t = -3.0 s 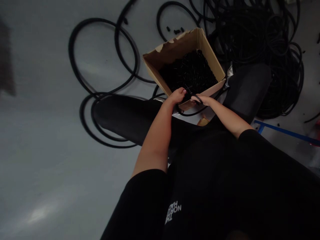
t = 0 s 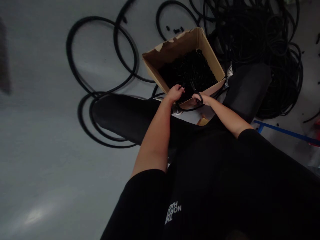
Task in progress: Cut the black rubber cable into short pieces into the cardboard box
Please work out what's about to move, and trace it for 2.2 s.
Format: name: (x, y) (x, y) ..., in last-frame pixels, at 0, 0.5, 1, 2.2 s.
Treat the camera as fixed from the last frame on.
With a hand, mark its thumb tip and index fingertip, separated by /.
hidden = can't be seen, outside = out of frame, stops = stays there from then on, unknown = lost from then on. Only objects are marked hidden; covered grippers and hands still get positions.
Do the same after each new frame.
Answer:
right hand: (192, 98)/(193, 99) (189, 104)/(193, 100) (181, 93)/(194, 96) unknown

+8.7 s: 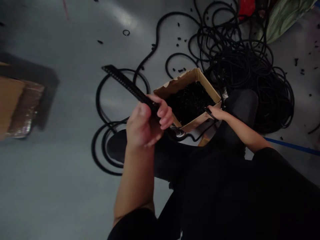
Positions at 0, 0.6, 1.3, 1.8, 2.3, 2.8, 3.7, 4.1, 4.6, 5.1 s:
black rubber cable: (138, 93) (179, 106) (183, 103) (185, 104) (187, 108) (189, 110) (186, 110) (187, 112) (176, 123) (177, 125)
black-handled scissors: (207, 111) (205, 111) (201, 106) (200, 108) (199, 108) (199, 108) (200, 111) (200, 111) (198, 110) (197, 108)
left hand: (148, 100)/(161, 101) (183, 110)/(181, 112) (184, 104)/(183, 108) (186, 101)/(186, 108) (191, 103)/(189, 111) (191, 108)/(190, 113) (188, 107)/(185, 114) (191, 109)/(186, 116) (188, 106)/(185, 108) (193, 105)/(189, 110)
right hand: (205, 115)/(206, 113) (206, 117)/(211, 115) (204, 111)/(206, 106) (199, 116)/(203, 114) (196, 114)/(203, 114) (193, 114)/(205, 114) (193, 117)/(204, 115) (192, 117)/(204, 114) (193, 115)/(203, 113) (189, 113)/(200, 112)

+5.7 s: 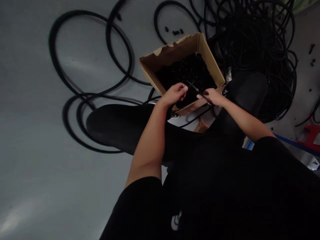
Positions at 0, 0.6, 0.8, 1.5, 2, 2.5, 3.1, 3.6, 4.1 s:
black rubber cable: (171, 108) (186, 91) (186, 91) (172, 109) (175, 111) (175, 114) (173, 112) (173, 110) (175, 112)
left hand: (192, 87)/(186, 91) (191, 90)/(183, 94) (189, 91)/(183, 92) (194, 88)/(182, 88) (195, 87)/(184, 88) (195, 87)/(186, 87) (195, 87)/(185, 89) (197, 86)/(185, 84) (200, 91)/(188, 89)

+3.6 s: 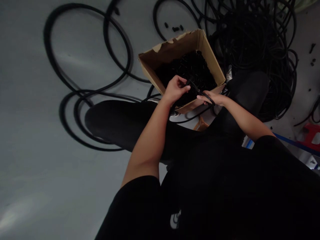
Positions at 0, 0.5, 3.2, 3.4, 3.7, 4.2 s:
left hand: (197, 84)/(184, 82) (200, 89)/(188, 87) (198, 90)/(187, 87) unknown

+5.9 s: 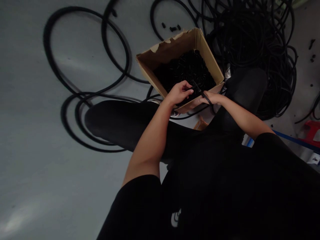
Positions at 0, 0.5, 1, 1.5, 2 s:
left hand: (198, 91)/(190, 89) (197, 90)/(192, 90) (194, 85)/(189, 89) stops
right hand: (199, 102)/(203, 100) (192, 101)/(200, 98) (198, 97)/(203, 96) (201, 98)/(204, 97) (201, 102)/(205, 101)

